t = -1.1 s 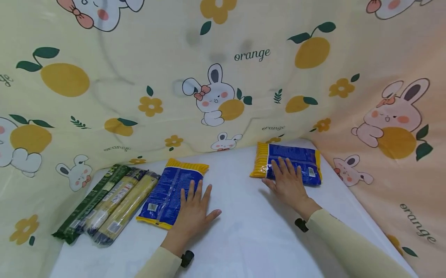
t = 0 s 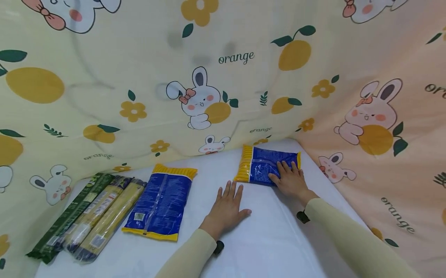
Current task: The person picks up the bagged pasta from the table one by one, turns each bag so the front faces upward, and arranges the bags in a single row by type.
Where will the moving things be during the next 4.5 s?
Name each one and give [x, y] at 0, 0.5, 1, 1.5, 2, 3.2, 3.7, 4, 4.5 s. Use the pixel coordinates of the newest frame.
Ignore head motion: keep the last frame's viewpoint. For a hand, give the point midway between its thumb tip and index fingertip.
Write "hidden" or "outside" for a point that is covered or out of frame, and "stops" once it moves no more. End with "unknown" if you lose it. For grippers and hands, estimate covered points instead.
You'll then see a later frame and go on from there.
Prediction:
blue and yellow orecchiette bag: [268, 166] [244, 180] [230, 199] [225, 201] [224, 203] stops
left hand: [250, 198] [237, 188] [220, 185] [225, 192] unknown
right hand: [278, 168] [254, 186] [230, 224] [244, 206] [241, 214] [254, 211] [259, 219] [260, 220] [261, 221]

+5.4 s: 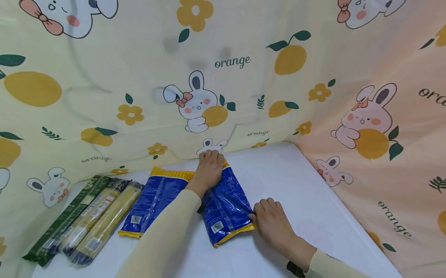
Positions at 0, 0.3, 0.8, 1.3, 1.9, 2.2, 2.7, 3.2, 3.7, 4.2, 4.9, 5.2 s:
blue and yellow orecchiette bag: [224, 202] [230, 197] [233, 194] [228, 195] [222, 197] [220, 197] [216, 198] [212, 204] [210, 208] [207, 212] [207, 215] [205, 216]
left hand: [226, 162] [223, 157] [220, 156] [213, 159] [210, 161] [209, 165] [202, 167] [194, 172] [190, 177] [183, 181] [188, 181] [192, 185]
right hand: [259, 216] [263, 204] [261, 203] [254, 208] [243, 214] [238, 216] [226, 223] [214, 230] [205, 238] [216, 234] [239, 227] [234, 227]

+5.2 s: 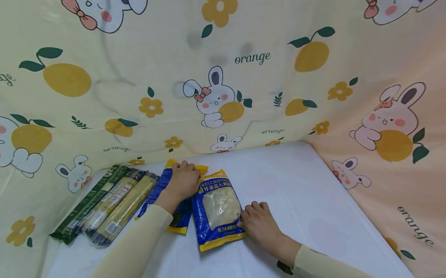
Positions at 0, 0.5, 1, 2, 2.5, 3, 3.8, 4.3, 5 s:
blue and yellow orecchiette bag: [218, 210] [219, 207] [239, 192] [241, 196] [242, 198] [240, 198] [246, 191] [250, 187] [293, 172]
left hand: [206, 179] [208, 175] [224, 167] [250, 202] unknown
right hand: [247, 222] [246, 217] [271, 203] [270, 210] [267, 208] [239, 199] unknown

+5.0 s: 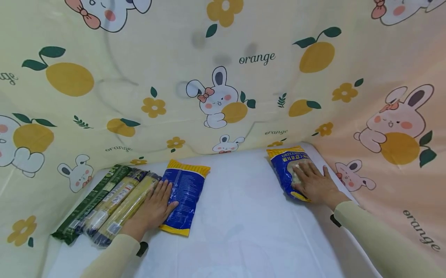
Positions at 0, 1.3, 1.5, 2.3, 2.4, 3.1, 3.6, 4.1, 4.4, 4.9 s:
blue and yellow orecchiette bag: [180, 197] [219, 203] [215, 205] [214, 210] [214, 210] [216, 212] [216, 212] [216, 212] stops
left hand: [178, 193] [224, 206] [220, 207] [219, 216] [219, 216] [223, 177] [231, 171] [231, 173] [230, 171] [227, 170]
right hand: [296, 176] [261, 186] [236, 202] unknown

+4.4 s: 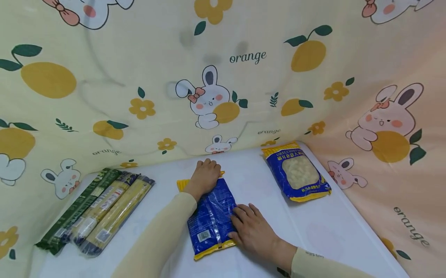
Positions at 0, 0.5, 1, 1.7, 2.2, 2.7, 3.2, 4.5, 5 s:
blue and yellow orecchiette bag: [211, 215] [213, 214] [211, 213] [231, 192] [232, 192] [228, 193] [226, 193] [208, 215] [204, 217]
left hand: [223, 172] [220, 171] [216, 169] [209, 159] [211, 157] [208, 158] [206, 159] [211, 197] [216, 205]
right hand: [235, 225] [250, 227] [248, 224] [257, 205] [257, 205] [252, 208] [248, 211] [229, 208] [224, 215]

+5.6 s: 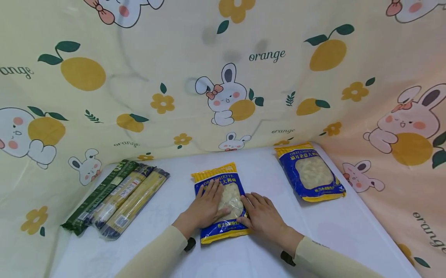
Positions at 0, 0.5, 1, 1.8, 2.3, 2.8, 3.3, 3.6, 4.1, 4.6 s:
blue and yellow orecchiette bag: [222, 203] [220, 203] [227, 196] [258, 184] stops
clear pack of yellow spaghetti: [136, 203] [136, 203] [136, 203] [136, 203] [136, 203] [136, 203] [136, 203] [140, 201] [142, 202] [154, 201]
left hand: [231, 197] [220, 211] [229, 206] [259, 191] [221, 185] [154, 188] [142, 201] [144, 202] [148, 203] [162, 201]
right hand: [244, 207] [224, 205] [231, 200] [262, 186] [258, 186] unknown

